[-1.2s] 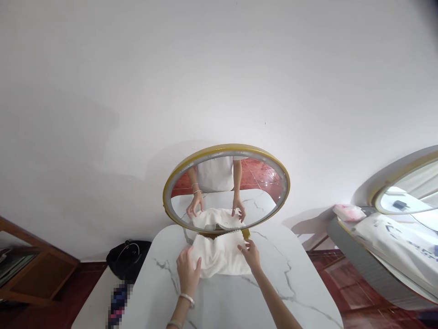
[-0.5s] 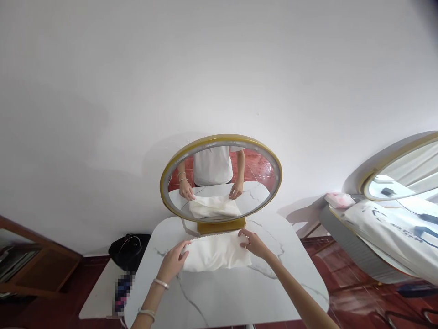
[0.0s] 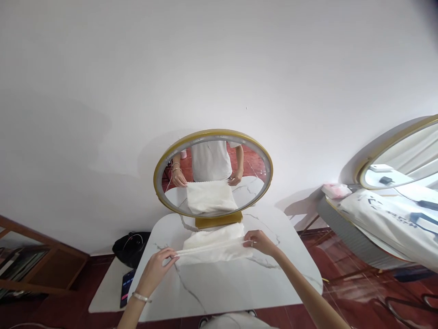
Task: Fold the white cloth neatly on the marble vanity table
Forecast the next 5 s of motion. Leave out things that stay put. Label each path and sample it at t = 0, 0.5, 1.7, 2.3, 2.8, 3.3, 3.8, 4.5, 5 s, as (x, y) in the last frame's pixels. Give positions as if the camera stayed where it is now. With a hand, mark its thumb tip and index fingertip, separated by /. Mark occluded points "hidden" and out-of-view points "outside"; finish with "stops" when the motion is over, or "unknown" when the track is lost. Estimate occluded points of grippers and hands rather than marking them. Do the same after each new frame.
white cloth: (214, 245) (228, 242) (290, 264) (277, 260) (273, 261) (267, 239) (270, 254) (275, 240) (271, 231)
left hand: (180, 256)/(176, 261) (184, 241)/(180, 244) (245, 278)/(246, 292) (242, 223)/(245, 224) (252, 233)/(247, 221) (253, 209)/(247, 211) (252, 233)/(250, 220) (273, 254)/(270, 237) (270, 240)/(266, 226)
right hand: (243, 244)/(246, 245) (275, 232)/(276, 234) (365, 278)/(351, 277) (290, 217)/(290, 219) (265, 232)/(262, 223) (255, 211)/(255, 204) (270, 234)/(270, 221) (283, 244)/(285, 229) (278, 232)/(280, 220)

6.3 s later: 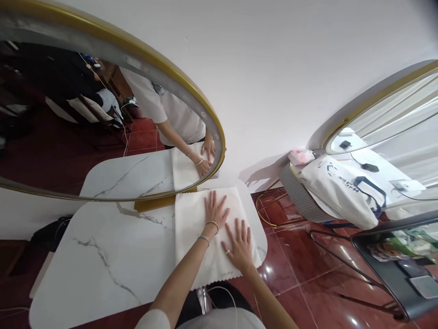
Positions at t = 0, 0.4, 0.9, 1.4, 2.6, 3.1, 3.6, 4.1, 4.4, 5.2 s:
white cloth: (214, 238) (177, 246) (177, 243) (144, 257) (120, 237) (117, 243) (106, 245) (103, 291) (122, 264) (109, 286)
left hand: (229, 209)/(228, 196) (187, 212)/(183, 200) (200, 213)/(200, 199) (173, 222)/(172, 206) (113, 207)/(112, 199) (116, 214)/(110, 202) (95, 232)/(90, 220) (96, 297)/(75, 282) (119, 255)/(108, 240) (98, 287)/(83, 275)
right hand: (223, 240)/(226, 223) (180, 269)/(181, 242) (178, 268)/(181, 242) (141, 300)/(142, 263) (125, 207)/(136, 198) (122, 215)/(129, 201) (111, 218)/(119, 201) (103, 296)/(99, 273) (128, 252)/(131, 232) (106, 307)/(103, 281)

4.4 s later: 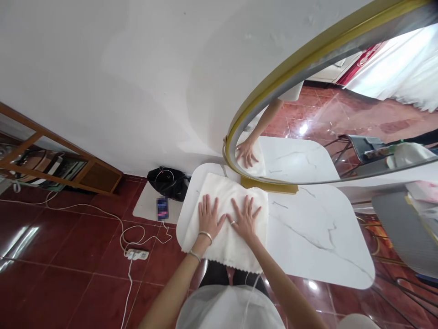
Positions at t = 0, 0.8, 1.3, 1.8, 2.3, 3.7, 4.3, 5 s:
white cloth: (227, 222) (222, 235) (251, 233) (218, 231) (270, 227) (383, 245) (424, 112) (347, 124)
left hand: (224, 214)/(217, 198) (213, 233)/(205, 219) (245, 219)/(243, 204) (208, 227)/(200, 214) (251, 216)/(245, 206) unknown
right hand: (229, 214)/(233, 199) (218, 250)/(219, 230) (247, 240)/(251, 219) (222, 264)/(218, 232) (271, 263)/(266, 235) (318, 224)/(322, 202) outside (327, 82)/(351, 20)

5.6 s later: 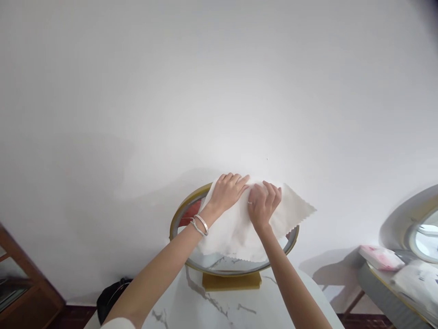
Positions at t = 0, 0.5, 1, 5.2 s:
white cloth: (246, 221) (222, 218) (213, 227) (227, 262)
left hand: (248, 186)/(249, 178) (191, 202)/(191, 190) (177, 219)/(177, 212) (220, 274)/(215, 266)
right hand: (254, 193)/(255, 183) (199, 212)/(191, 201) (213, 214)/(206, 203) (222, 259)/(217, 244)

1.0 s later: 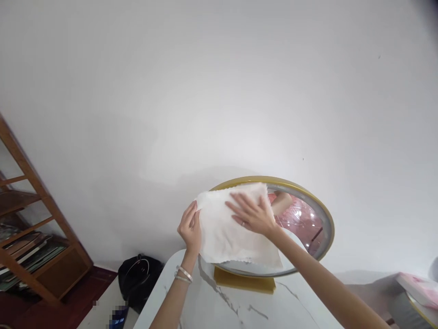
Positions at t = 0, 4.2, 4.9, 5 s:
white cloth: (236, 225) (243, 260) (267, 209) (268, 203)
left hand: (199, 211)/(198, 204) (233, 270)/(228, 261) (249, 225)/(244, 204) (250, 223)/(244, 201)
right hand: (236, 211)/(230, 199) (239, 257)/(234, 241) (261, 213)/(254, 198) (260, 211)/(253, 194)

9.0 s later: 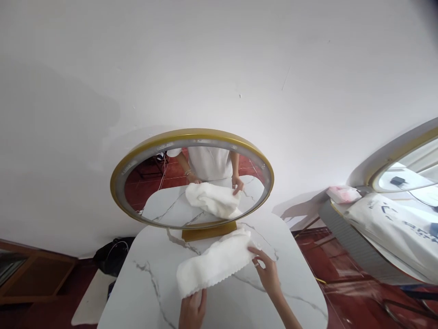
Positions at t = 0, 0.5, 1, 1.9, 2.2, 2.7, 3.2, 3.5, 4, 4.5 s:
white cloth: (216, 262) (208, 263) (199, 274) (229, 296) (242, 289) (259, 278) (283, 249) (308, 308) (328, 300) (306, 318)
left hand: (206, 295)/(206, 288) (176, 283)/(168, 272) (158, 281)/(166, 277) (167, 270)/(167, 268) (176, 266)/(174, 262) (199, 261)/(196, 254) (225, 241)/(217, 230) outside (253, 307)/(252, 300) unknown
right hand: (254, 257)/(248, 251) (245, 267)/(240, 263) (250, 271)/(243, 268) (274, 267)/(277, 265) (294, 267)/(293, 270) (318, 248)/(312, 253) (360, 225)/(350, 225) (419, 325)/(397, 307) (429, 283)/(415, 272) (387, 281)/(375, 276)

